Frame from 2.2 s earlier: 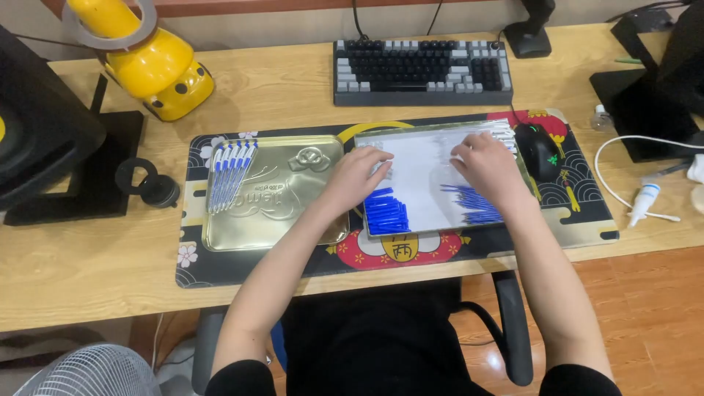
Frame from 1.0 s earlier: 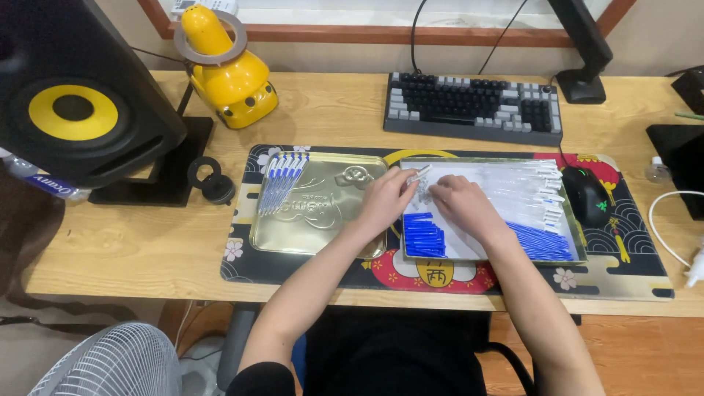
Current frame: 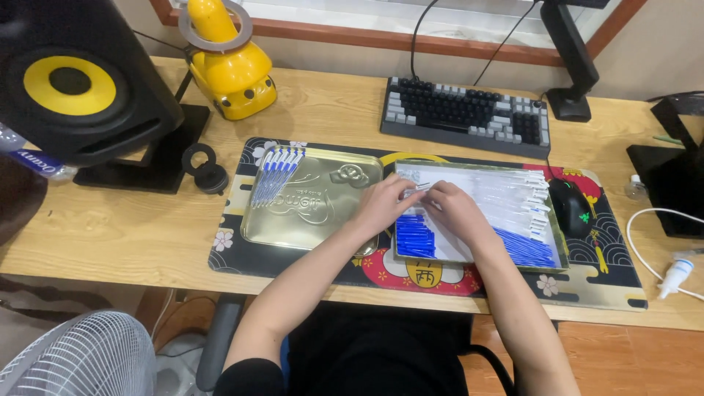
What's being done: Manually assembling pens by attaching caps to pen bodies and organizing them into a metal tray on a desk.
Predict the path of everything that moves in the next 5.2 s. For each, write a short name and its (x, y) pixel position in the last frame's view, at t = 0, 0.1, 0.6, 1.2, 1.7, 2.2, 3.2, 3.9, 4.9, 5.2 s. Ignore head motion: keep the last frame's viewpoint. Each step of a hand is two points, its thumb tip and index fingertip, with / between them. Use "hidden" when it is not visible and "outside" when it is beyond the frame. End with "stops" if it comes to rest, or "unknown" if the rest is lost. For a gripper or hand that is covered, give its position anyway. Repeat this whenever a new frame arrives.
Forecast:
right hand: (424, 207)/(424, 202) (425, 207)/(422, 202) (426, 205)/(425, 199) (436, 189)/(434, 181) (438, 185)/(437, 177) (437, 184)/(437, 177) (437, 188)/(437, 179) (515, 240)/(515, 250) (506, 237)/(508, 242) (521, 197)/(509, 195)

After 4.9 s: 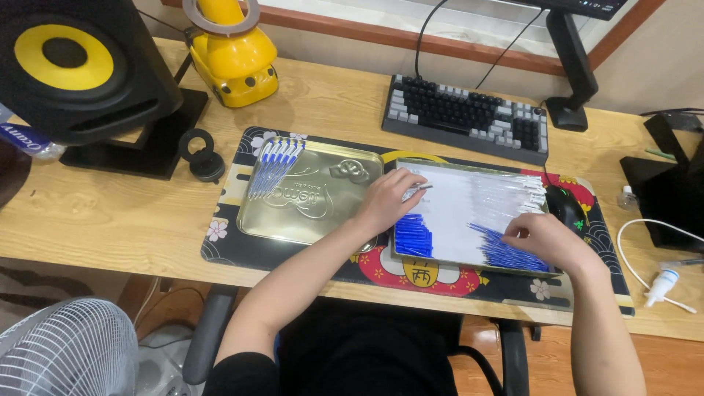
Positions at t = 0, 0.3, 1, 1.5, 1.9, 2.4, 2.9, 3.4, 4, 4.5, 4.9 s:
thin blue ink refill: (515, 239) (520, 227) (488, 156) (474, 163) (475, 166) (464, 173) (450, 176) hidden hidden hidden hidden
blue pen grip sleeve: hidden hidden hidden hidden hidden hidden hidden (422, 236) (419, 206) (428, 188) (438, 178)
right hand: (504, 240)/(505, 245) (522, 201)/(510, 198) (459, 174)/(459, 165) (445, 177)/(452, 167) (440, 177)/(446, 174) (438, 178)/(439, 181) (430, 190)/(432, 182) (424, 238)/(421, 232) (428, 213)/(424, 202) (436, 190)/(436, 179) (448, 178)/(449, 171)

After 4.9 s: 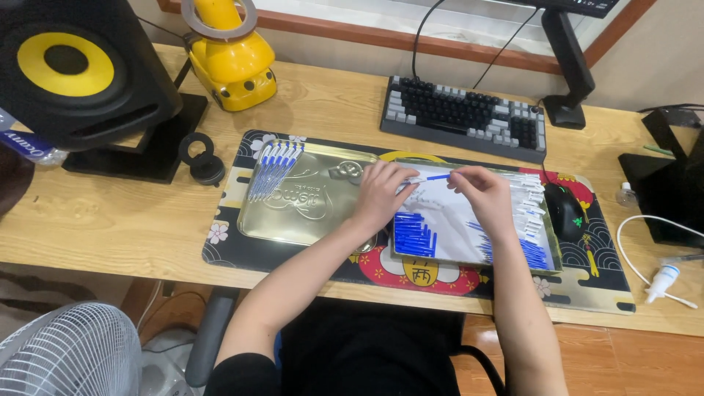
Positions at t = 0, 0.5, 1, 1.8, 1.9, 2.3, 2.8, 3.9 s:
blue pen grip sleeve: (438, 177) (443, 182) (443, 181) (455, 172) (450, 178) (440, 181) (434, 183) (446, 188)
left hand: (415, 186)/(416, 175) (421, 190)/(432, 178) (422, 189)/(436, 176) (419, 184)/(430, 170) (419, 184)/(430, 171) (421, 189)/(430, 177) (420, 190)/(430, 175) (420, 191)/(429, 182)
right hand: (448, 177)/(449, 170) (456, 170)/(452, 176) (443, 186)/(447, 179) (448, 185)/(455, 154) (446, 187)/(445, 165) (442, 193)/(434, 173) (438, 193)/(430, 177) (435, 190)/(431, 181)

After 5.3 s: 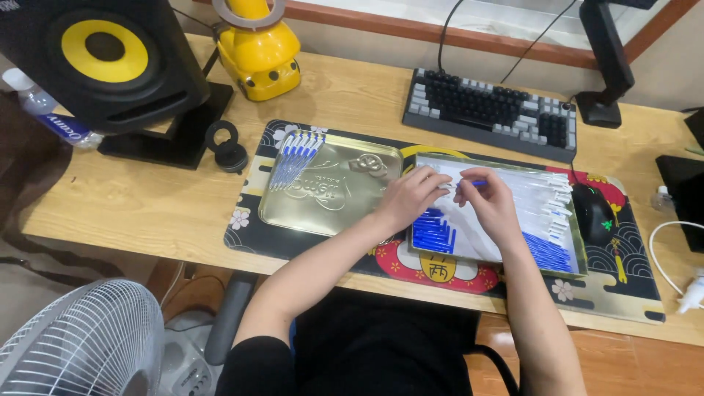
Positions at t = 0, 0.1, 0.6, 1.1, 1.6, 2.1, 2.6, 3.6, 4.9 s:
clear pen barrel with white clip: (443, 186) (444, 187) (442, 182) (444, 184) (451, 188) (443, 177) (439, 172) (444, 176) hidden
blue pen grip sleeve: (475, 184) (475, 184) (466, 178) (439, 184) (438, 181) (436, 177) (434, 173) (439, 175) hidden
left hand: (447, 188)/(450, 179) (449, 191)/(450, 179) (447, 185)/(451, 176) (444, 188)/(449, 177) (447, 187)/(451, 179) (440, 181)/(439, 172) (440, 177)/(440, 149) (444, 182)/(442, 169) (343, 140)/(344, 133)
right hand: (462, 183)/(459, 174) (461, 185)/(464, 177) (476, 178)/(472, 164) (461, 184)/(461, 180) (457, 192)/(458, 170) (482, 174)/(472, 168) (457, 194)/(455, 161) (481, 180)/(472, 162) (482, 183)/(469, 174)

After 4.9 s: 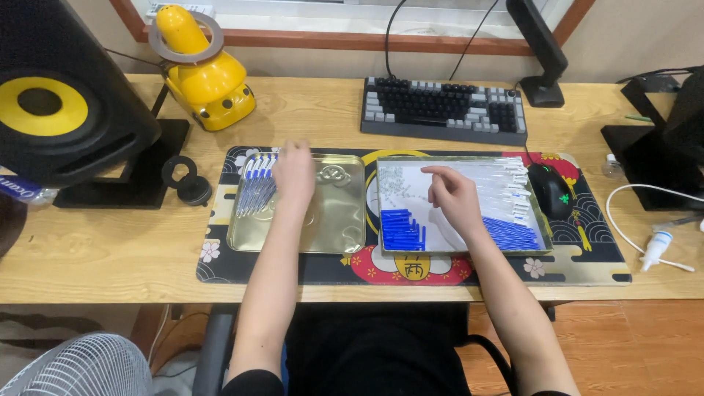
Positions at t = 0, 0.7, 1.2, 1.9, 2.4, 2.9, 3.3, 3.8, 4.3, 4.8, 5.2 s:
clear pen barrel with white clip: hidden hidden hidden (397, 176) (406, 176) (389, 159) stops
left hand: (300, 156)/(301, 150) (383, 180)/(383, 177) (382, 180)/(384, 176) (391, 179)/(396, 172) (393, 176)/(397, 162) (379, 168)/(381, 159) stops
right hand: (436, 178)/(422, 171) (482, 181)/(482, 170) (485, 180)/(482, 173) (407, 185)/(398, 176) (412, 182)/(405, 169) (400, 212)/(396, 203) (395, 221)/(395, 213) (394, 221)/(392, 215) (404, 202)/(402, 193) (413, 197)/(407, 193) (408, 189)/(403, 186)

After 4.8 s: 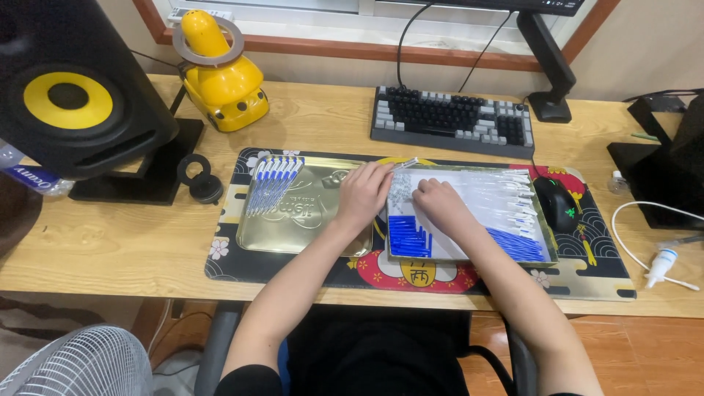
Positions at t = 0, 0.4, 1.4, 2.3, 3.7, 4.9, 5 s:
clear pen barrel with white clip: (403, 165) (402, 166) (402, 165) (407, 174) (405, 176) (406, 182) (407, 182)
left hand: (393, 175)/(393, 167) (392, 176)/(393, 167) (391, 176)/(393, 168) (399, 183)/(399, 173) (399, 186)/(400, 175) (405, 189)/(406, 176) (404, 188)/(404, 176)
right hand: (422, 204)/(416, 200) (417, 196)/(412, 193) (410, 190)/(408, 186) (426, 164)/(431, 154) stops

